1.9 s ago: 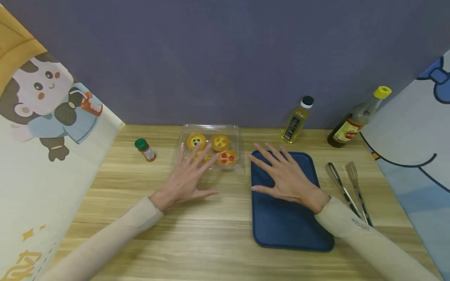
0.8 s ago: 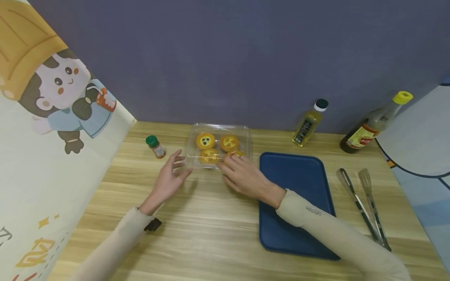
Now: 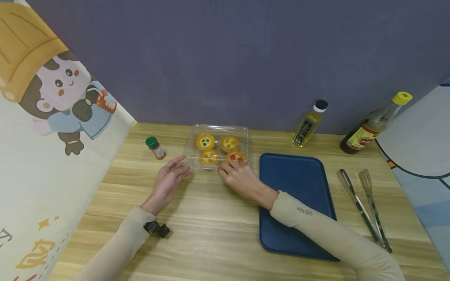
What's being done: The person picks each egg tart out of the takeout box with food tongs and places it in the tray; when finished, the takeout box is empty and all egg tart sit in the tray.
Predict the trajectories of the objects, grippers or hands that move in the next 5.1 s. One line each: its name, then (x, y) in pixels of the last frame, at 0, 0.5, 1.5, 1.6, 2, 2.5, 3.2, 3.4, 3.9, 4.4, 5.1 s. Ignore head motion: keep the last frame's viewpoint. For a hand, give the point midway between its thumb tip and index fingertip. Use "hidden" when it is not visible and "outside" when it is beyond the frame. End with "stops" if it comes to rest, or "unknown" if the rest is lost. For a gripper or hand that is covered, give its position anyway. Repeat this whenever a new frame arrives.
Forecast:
clear plastic takeout box: (219, 148) (219, 148) (219, 148) (219, 148) (219, 148) (219, 147) (219, 147) (219, 147) (219, 149) (219, 159) (220, 166)
egg tart with yellow fruit: (210, 158) (210, 158) (210, 158) (210, 158) (210, 158) (210, 158) (210, 158) (210, 158) (210, 168) (206, 188) (206, 196)
egg tart with blueberries: (205, 142) (205, 142) (205, 142) (205, 142) (205, 142) (205, 142) (205, 142) (205, 142) (205, 151) (203, 168) (202, 175)
egg tart with yellow fruit: (229, 144) (229, 144) (229, 144) (229, 144) (229, 144) (229, 144) (229, 144) (229, 144) (229, 152) (229, 170) (229, 178)
left hand: (185, 163) (186, 163) (186, 163) (186, 163) (187, 163) (185, 161) (188, 141) (190, 141) (189, 150) (185, 166) (184, 172)
right hand: (224, 170) (224, 170) (224, 169) (224, 168) (224, 167) (226, 159) (243, 138) (247, 132) (255, 124) (254, 142) (253, 153)

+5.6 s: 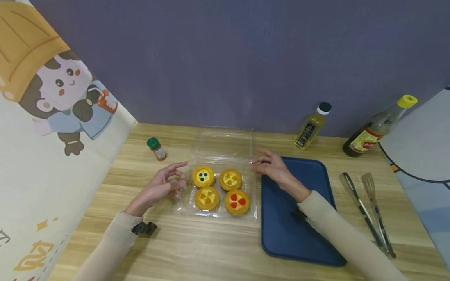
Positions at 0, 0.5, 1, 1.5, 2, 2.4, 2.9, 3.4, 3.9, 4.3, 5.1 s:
metal food tongs: (371, 209) (371, 209) (371, 209) (371, 209) (367, 206) (360, 200) (331, 174) (294, 172) (255, 170) (233, 171) (223, 170)
right hand: (256, 157) (274, 162) (333, 171) (385, 197) (373, 202) (367, 194) (330, 177) (285, 172) (249, 174) (230, 176) (220, 174)

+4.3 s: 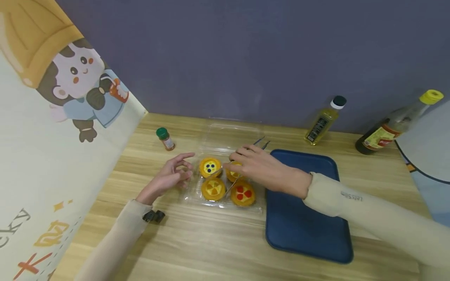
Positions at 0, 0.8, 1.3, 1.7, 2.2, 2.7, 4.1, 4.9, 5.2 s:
metal food tongs: (239, 164) (228, 162) (225, 162) (225, 163) (229, 160) (247, 155) (317, 152) stops
egg tart with yellow fruit: (214, 189) (214, 189) (213, 189) (213, 189) (215, 187) (226, 176) (284, 159) stops
right hand: (236, 169) (227, 167) (224, 170) (224, 170) (229, 168) (249, 159) (312, 154) stops

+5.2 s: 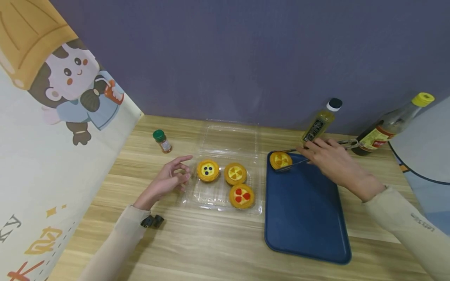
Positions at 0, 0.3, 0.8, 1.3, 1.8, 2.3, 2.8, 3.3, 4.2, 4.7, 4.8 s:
metal food tongs: (315, 153) (315, 153) (315, 153) (313, 151) (279, 151) (247, 156) (235, 160) (232, 161) (232, 167) stops
egg tart with blueberries: (208, 171) (208, 171) (208, 171) (208, 171) (208, 171) (208, 171) (208, 171) (208, 172) (208, 180) stops
right hand: (307, 154) (307, 155) (307, 157) (303, 155) (273, 154) (242, 160) (233, 160) (230, 161) (231, 169) (231, 173) (231, 173)

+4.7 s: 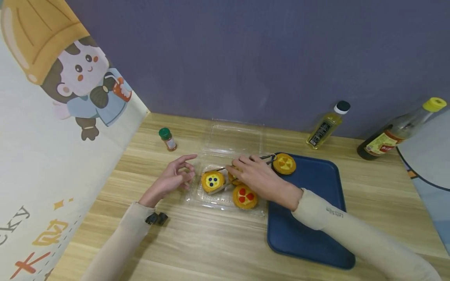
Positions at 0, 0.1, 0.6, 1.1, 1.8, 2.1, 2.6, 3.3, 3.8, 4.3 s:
metal food tongs: (238, 170) (239, 170) (249, 169) (295, 167) (359, 173) (366, 180) (364, 181) (366, 180) (354, 175) (320, 161)
egg tart with blueberries: (213, 182) (213, 182) (219, 175) (255, 165) (319, 161) (326, 168) stops
right hand: (236, 173) (236, 173) (247, 171) (284, 169) (352, 171) (357, 178) (356, 181) (358, 180) (344, 176) (310, 164)

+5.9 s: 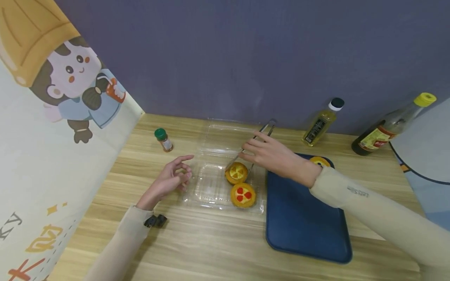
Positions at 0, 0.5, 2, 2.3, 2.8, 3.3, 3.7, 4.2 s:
metal food tongs: (252, 149) (253, 149) (308, 155) (325, 164) (329, 183) (323, 187) stops
egg tart with yellow fruit: (237, 173) (238, 173) (267, 160) (286, 164) (287, 183) (282, 187) stops
right hand: (253, 155) (254, 155) (302, 158) (325, 166) (320, 185) (314, 190) stops

